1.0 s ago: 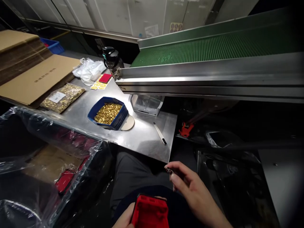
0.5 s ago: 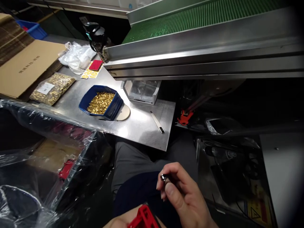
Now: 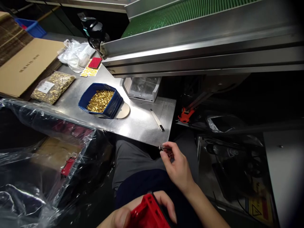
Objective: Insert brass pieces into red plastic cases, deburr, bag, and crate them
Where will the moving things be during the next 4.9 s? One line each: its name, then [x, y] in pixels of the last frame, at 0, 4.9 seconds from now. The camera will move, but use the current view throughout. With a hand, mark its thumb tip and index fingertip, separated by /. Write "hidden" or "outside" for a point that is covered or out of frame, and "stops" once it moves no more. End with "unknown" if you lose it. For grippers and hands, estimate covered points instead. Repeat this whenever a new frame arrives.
red and black plastic case: [147, 214] [149, 223]
small metal nail clipper: [164, 149] [181, 177]
left hand: [130, 205]/[170, 209] [135, 216]/[165, 212]
right hand: [163, 153]/[162, 147] [180, 186]/[181, 177]

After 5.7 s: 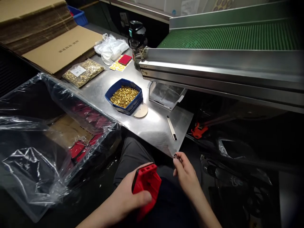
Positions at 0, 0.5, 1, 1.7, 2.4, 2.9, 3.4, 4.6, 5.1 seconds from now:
red and black plastic case: [153, 190] [148, 175] [157, 178] [150, 202] [130, 204] [119, 205] [130, 212] [142, 215] [136, 222]
small metal nail clipper: [178, 158] [161, 196] [180, 173] [172, 177] [151, 117] [153, 121] [155, 125] stops
beige half-round deburring pad: [141, 111] [141, 111] [141, 111] [141, 111] [141, 111] [149, 121] outside [145, 224] outside
right hand: [174, 157]/[173, 159] [155, 192]/[149, 191] [172, 170]/[174, 179] [164, 182]/[171, 189] [146, 119]/[151, 117] [143, 123]/[146, 121] outside outside outside

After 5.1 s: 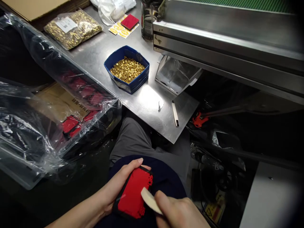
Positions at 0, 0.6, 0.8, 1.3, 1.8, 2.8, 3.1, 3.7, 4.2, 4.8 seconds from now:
red and black plastic case: [135, 193] [136, 190] [132, 192] [131, 192] [132, 190] [134, 188] [135, 189] [136, 185] [139, 185] [133, 171]
beige half-round deburring pad: [151, 201] [138, 200] [150, 200] [147, 198] [148, 193] [146, 187] [151, 187] [140, 190] [143, 199] [171, 135]
left hand: [143, 157]/[152, 169] [142, 157]/[151, 168] [139, 157]/[149, 168] [137, 157]/[146, 165] [138, 157]/[147, 165] [140, 156]/[148, 164] [141, 156]/[150, 166] [142, 154]/[150, 166] [143, 152]/[151, 164] [132, 145]/[142, 150]
right hand: [159, 212]/[154, 207] [157, 219]/[153, 214] [157, 213]/[153, 209] [153, 210]/[151, 209] [154, 206]/[154, 206] [157, 204]/[156, 204] [157, 201]/[156, 201] [155, 202]/[158, 202] [156, 203]/[159, 201] [168, 137]/[169, 141]

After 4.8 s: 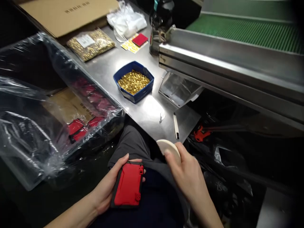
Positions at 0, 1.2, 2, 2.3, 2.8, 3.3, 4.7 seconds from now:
red and black plastic case: [128, 184] [111, 172] [113, 174] [122, 174] [113, 182] hidden [145, 122]
beige half-round deburring pad: [169, 150] [155, 133] [155, 133] [155, 133] [155, 133] [155, 133] [164, 128]
orange air blow gun: [201, 134] [187, 176] [136, 193] [160, 185] [149, 191] [199, 139] [200, 132]
left hand: [130, 156]/[140, 162] [106, 156]/[119, 156] [111, 159]/[120, 157] [123, 193]/[123, 152] [119, 162]/[124, 156] unknown
right hand: [166, 152]/[167, 156] [191, 173]/[180, 167] [148, 196]/[146, 189] [160, 195]/[161, 194] [163, 212]/[159, 195] [207, 140]/[201, 132] [164, 132]/[164, 135]

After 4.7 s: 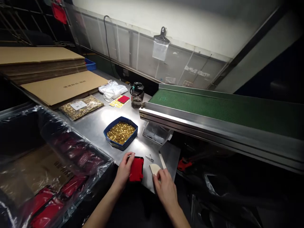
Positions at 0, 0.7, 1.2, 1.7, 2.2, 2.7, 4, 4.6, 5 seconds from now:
red and black plastic case: [136, 169] [136, 165] [136, 165] [136, 165] [136, 165] [136, 165] [137, 165] outside outside
small clear plastic bag: hidden hidden hidden [152, 164] [191, 227] outside [122, 227] [132, 214] [134, 210]
left hand: [135, 154]/[136, 155] [136, 183]/[139, 176] unknown

